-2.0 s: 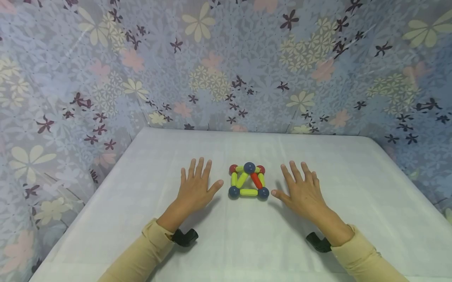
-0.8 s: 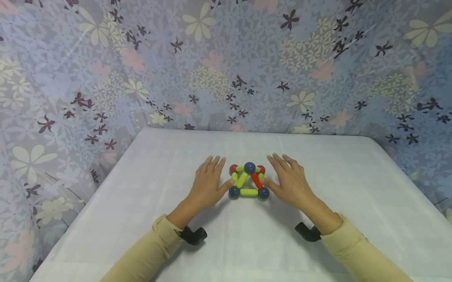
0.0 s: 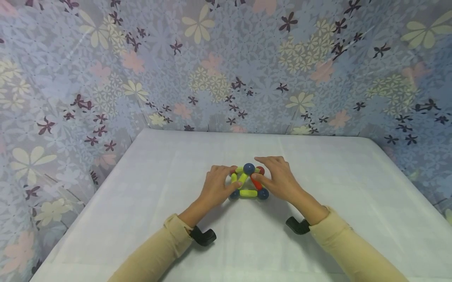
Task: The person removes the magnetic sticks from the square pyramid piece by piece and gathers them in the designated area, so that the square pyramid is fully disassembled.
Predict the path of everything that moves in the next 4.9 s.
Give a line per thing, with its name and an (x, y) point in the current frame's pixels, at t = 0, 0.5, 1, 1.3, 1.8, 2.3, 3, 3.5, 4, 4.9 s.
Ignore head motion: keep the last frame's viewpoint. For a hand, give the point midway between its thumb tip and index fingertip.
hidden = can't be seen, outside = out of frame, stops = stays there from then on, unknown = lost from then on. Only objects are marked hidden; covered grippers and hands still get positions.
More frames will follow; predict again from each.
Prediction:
magnetic stick and ball pyramid frame: (248, 183) (248, 183) (248, 184) (249, 186) (250, 195) stops
blue magnetic ball: (249, 168) (249, 168) (249, 168) (250, 171) (251, 179) stops
yellow-green magnetic stick: (239, 170) (239, 170) (239, 170) (240, 172) (241, 180) (241, 181) stops
left hand: (245, 175) (247, 177) (249, 179) (250, 182) (251, 191) (252, 193) (248, 198) (246, 198) (240, 181) (250, 183)
right hand: (258, 168) (255, 167) (253, 168) (253, 171) (255, 179) (256, 181) (257, 179) stops

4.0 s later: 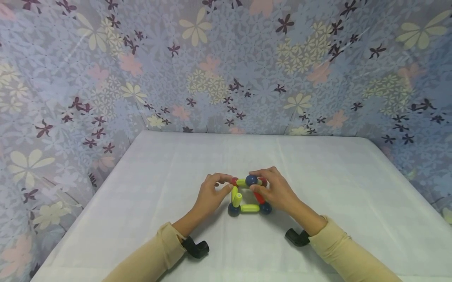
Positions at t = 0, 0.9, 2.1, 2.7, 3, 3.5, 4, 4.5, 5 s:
magnetic stick and ball pyramid frame: (250, 197) (250, 197) (252, 200) (253, 199) (255, 200) (255, 200) (256, 201) (256, 205) (253, 207)
blue magnetic ball: (251, 181) (252, 179) (253, 179) (257, 173) (258, 169) (258, 169) (258, 169) (256, 173) (251, 175)
yellow-green magnetic stick: (241, 183) (241, 184) (239, 186) (236, 194) (241, 200) (241, 200) (241, 201) (243, 208) (240, 211)
left hand: (238, 182) (249, 184) (244, 185) (242, 195) (247, 202) (244, 182) (256, 176) (255, 181) (250, 184)
right hand: (255, 181) (257, 180) (256, 180) (260, 173) (261, 167) (262, 167) (262, 167) (258, 172) (253, 175)

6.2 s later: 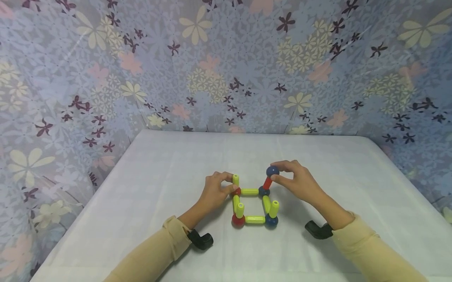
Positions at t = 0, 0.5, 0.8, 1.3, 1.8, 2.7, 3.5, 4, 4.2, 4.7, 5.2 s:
magnetic stick and ball pyramid frame: (253, 206) (251, 205) (250, 204) (237, 201) (217, 196) (218, 199) stops
blue magnetic ball: (273, 172) (289, 180) (290, 183) (279, 187) (261, 186) (261, 187) (262, 187) (266, 185) (266, 185) (274, 165) (279, 158)
yellow-green magnetic stick: (236, 181) (234, 180) (233, 180) (222, 175) (206, 171) stops
yellow-green magnetic stick: (240, 210) (239, 209) (237, 208) (221, 202) (199, 196) stops
left hand: (242, 183) (241, 182) (240, 182) (229, 177) (212, 171) (252, 175) (251, 186) stops
right hand: (275, 171) (293, 177) (294, 183) (283, 187) (266, 188) (265, 188) (265, 188) (270, 187) (271, 184) (279, 164) (284, 156)

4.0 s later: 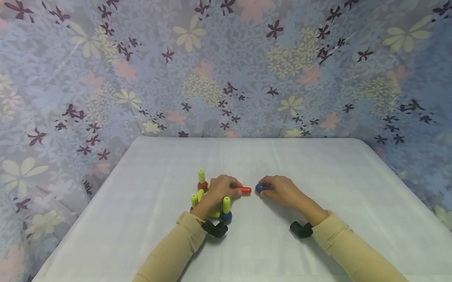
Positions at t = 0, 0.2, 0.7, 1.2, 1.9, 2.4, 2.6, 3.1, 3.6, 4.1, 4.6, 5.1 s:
magnetic stick and ball pyramid frame: (213, 204) (211, 204) (211, 203) (211, 203) (211, 202) (211, 202) (211, 202) (211, 201) (228, 204) (250, 211) (254, 213) (255, 212)
blue magnetic ball: (261, 188) (261, 187) (269, 167) (274, 160) stops
yellow-green magnetic stick: (201, 176) (199, 176) (199, 176) (199, 176) (199, 176) (199, 176) (199, 176) (199, 175) (213, 179) (234, 185) (228, 187) (224, 195)
yellow-green magnetic stick: (194, 200) (192, 200) (192, 201) (192, 201) (192, 201) (192, 201) (192, 201) (192, 200) (213, 206) (236, 214) (240, 216) (240, 216)
left hand: (247, 189) (245, 190) (245, 189) (245, 189) (243, 183) (223, 164) (212, 167) (209, 173) (222, 178) (242, 184) (236, 187) (230, 194)
right hand: (265, 189) (266, 187) (273, 167) (278, 158) (280, 158) (256, 165) (237, 176) (222, 187) (236, 191) (256, 196) (260, 197) (251, 194)

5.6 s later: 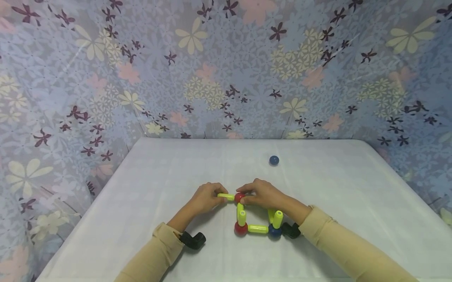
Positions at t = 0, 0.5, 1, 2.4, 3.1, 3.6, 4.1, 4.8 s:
yellow-green magnetic stick: (226, 197) (226, 197) (223, 188) (231, 166) stops
yellow-green magnetic stick: (242, 219) (241, 219) (242, 219) (242, 218) (243, 219) (238, 205) (237, 184) (238, 186)
left hand: (233, 197) (233, 197) (230, 186) (241, 171) (251, 220) (246, 207) (245, 186) (246, 186)
right hand: (244, 196) (244, 198) (245, 198) (245, 198) (245, 198) (254, 192) (271, 195) (255, 194)

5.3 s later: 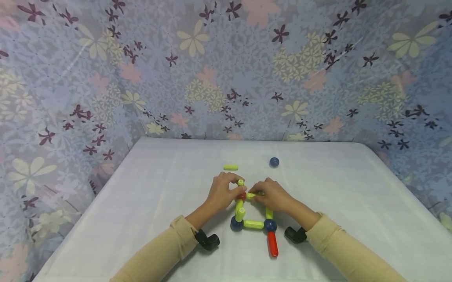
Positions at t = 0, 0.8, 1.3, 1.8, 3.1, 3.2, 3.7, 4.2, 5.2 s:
magnetic stick and ball pyramid frame: (254, 212) (264, 215) (264, 215) (258, 220) stops
yellow-green magnetic stick: (241, 186) (237, 194) (236, 195) (231, 201) (228, 172) stops
left hand: (250, 183) (241, 193) (240, 195) (236, 199) (233, 170) (233, 168) (233, 167) (244, 197) (246, 219)
right hand: (256, 196) (266, 198) (255, 195) (250, 201) stops

